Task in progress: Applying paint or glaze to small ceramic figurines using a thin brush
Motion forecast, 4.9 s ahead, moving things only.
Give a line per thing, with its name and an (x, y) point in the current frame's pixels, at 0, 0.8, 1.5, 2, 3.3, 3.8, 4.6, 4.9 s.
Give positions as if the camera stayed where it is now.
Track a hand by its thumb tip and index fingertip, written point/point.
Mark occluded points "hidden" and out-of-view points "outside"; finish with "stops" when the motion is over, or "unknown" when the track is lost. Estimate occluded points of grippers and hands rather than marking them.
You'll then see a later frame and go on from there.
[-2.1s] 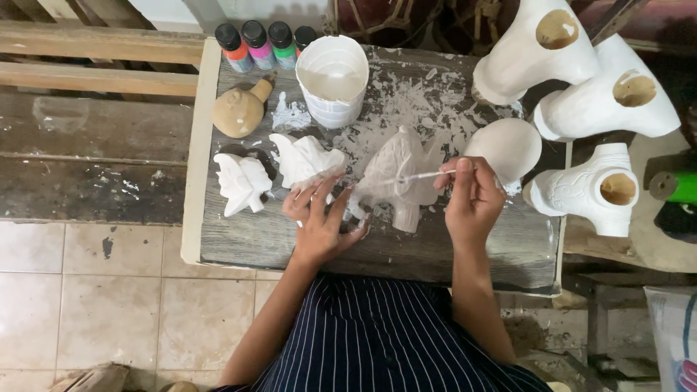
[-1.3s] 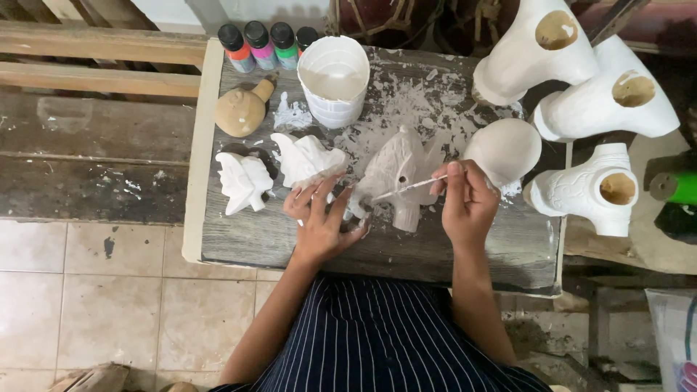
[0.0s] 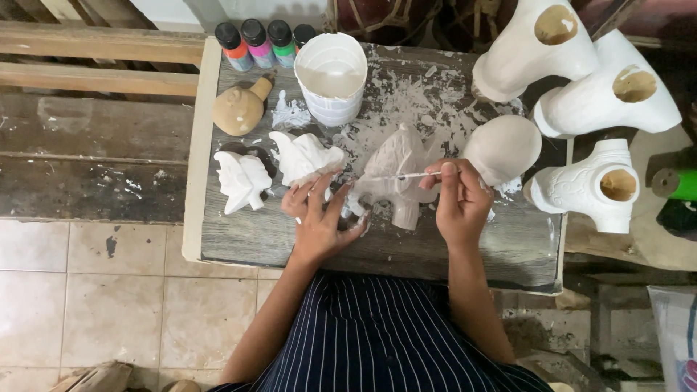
thin white paintbrush: (407, 176) (397, 187) (393, 201) (412, 196) (415, 209) (414, 221) stops
right hand: (450, 164)/(429, 176) (430, 171)/(413, 185) (424, 178)/(410, 194) (447, 180)/(429, 195) (450, 205)/(433, 210) (449, 232)/(434, 230) (442, 233)/(425, 230) (450, 237)/(432, 231)

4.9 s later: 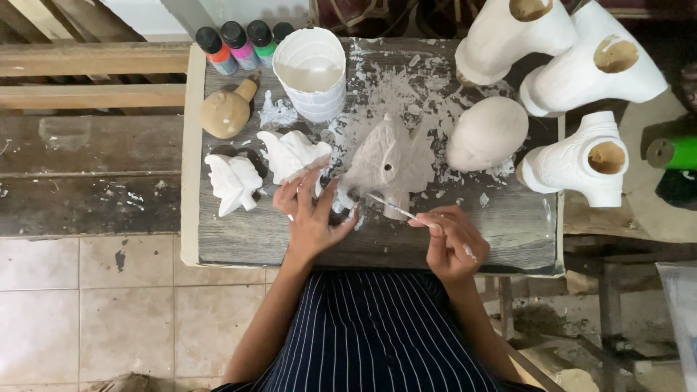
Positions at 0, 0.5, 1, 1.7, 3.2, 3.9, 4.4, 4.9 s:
thin white paintbrush: (399, 210) (401, 212) (409, 199) (414, 178) (422, 174) (416, 178) (412, 178) (407, 180)
right hand: (433, 222)/(416, 218) (434, 218)/(420, 219) (449, 211)/(430, 206) (461, 184)/(440, 187) (475, 169)/(449, 176) (451, 163)/(433, 178) (458, 155)/(435, 170) (451, 160)/(431, 173)

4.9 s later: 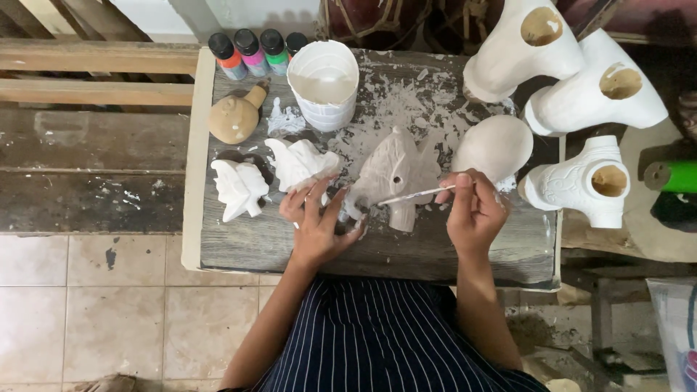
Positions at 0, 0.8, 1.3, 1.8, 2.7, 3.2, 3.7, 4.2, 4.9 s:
thin white paintbrush: (420, 194) (442, 180) (457, 198) (455, 201) (463, 200) (461, 195) (462, 193) (453, 204) (457, 202)
left hand: (362, 213)/(347, 189) (364, 214)/(347, 188) (369, 216)/(340, 182) (370, 214)/(343, 189) (337, 221)/(338, 236) (338, 216)/(339, 226) (346, 212)/(345, 211) (369, 217)/(347, 201) (367, 212)/(356, 197)
right hand: (465, 176)/(444, 188) (497, 177)/(470, 187) (508, 211)/(489, 206) (502, 216)/(483, 210) (508, 216)/(489, 207) (508, 215)/(491, 208) (506, 216)/(488, 207) (503, 212)/(485, 208) (504, 218)/(487, 211)

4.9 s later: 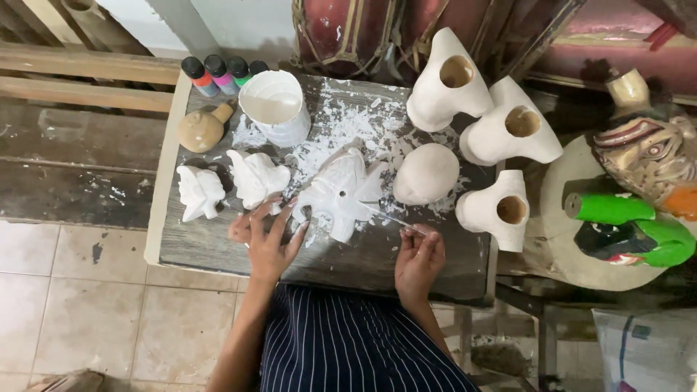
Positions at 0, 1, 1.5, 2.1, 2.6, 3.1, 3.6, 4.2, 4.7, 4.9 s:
thin white paintbrush: (393, 219) (385, 209) (387, 213) (389, 212) (382, 211) (382, 208) (383, 206) (380, 203) (378, 184) (377, 181)
left hand: (305, 221)/(293, 206) (305, 227)/(292, 209) (305, 222)/(293, 205) (302, 231)/(288, 205) (302, 226)/(287, 206) (302, 226)/(284, 208) (300, 223)/(289, 216) (293, 219)/(291, 211) (302, 216)/(286, 192) (302, 215)/(286, 190)
right hand: (433, 236)/(419, 229) (426, 231)/(417, 222) (428, 231)/(416, 224) (430, 231)/(417, 226) (425, 227)/(414, 219) (426, 220)/(415, 216) (431, 214)/(416, 214) (428, 209)/(413, 210) (422, 196)/(405, 194) (423, 189)/(405, 190)

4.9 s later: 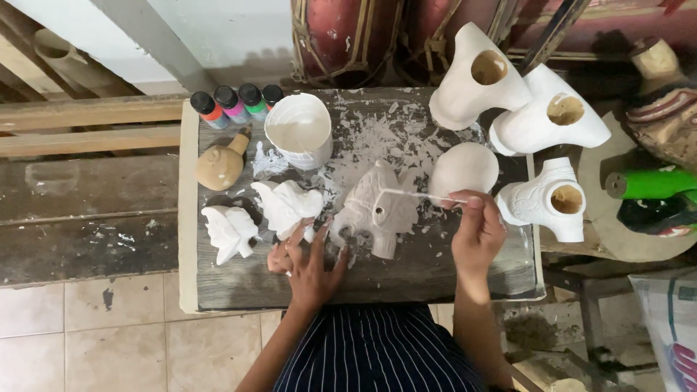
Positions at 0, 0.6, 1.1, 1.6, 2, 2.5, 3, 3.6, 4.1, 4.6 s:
thin white paintbrush: (425, 196) (420, 194) (412, 196) (419, 185) (409, 190) (403, 195) (415, 182) (418, 194) (428, 183) (434, 181)
right hand: (479, 198)/(457, 201) (471, 187)/(449, 196) (462, 183)/(439, 193) (469, 185)/(444, 189) (459, 185)/(435, 192) (449, 187)/(429, 193) (465, 183)/(440, 188) (469, 190)/(447, 195) (482, 192)/(459, 193) (489, 194)/(465, 193)

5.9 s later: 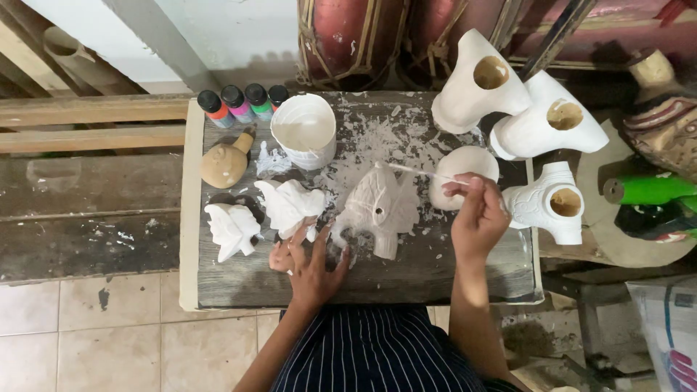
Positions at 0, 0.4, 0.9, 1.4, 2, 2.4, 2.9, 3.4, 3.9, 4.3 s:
thin white paintbrush: (429, 174) (414, 188) (415, 176) (411, 168) (421, 166) (409, 194) (427, 185) (412, 209) (418, 206) (406, 215)
right hand: (481, 183)/(458, 184) (461, 180)/(439, 187) (463, 175)/(442, 179) (453, 165)/(434, 172) (461, 164)/(442, 169) (443, 181)/(426, 194) (480, 188)/(457, 196) (451, 192)/(438, 205) (455, 193)/(442, 206) (436, 189)/(432, 203)

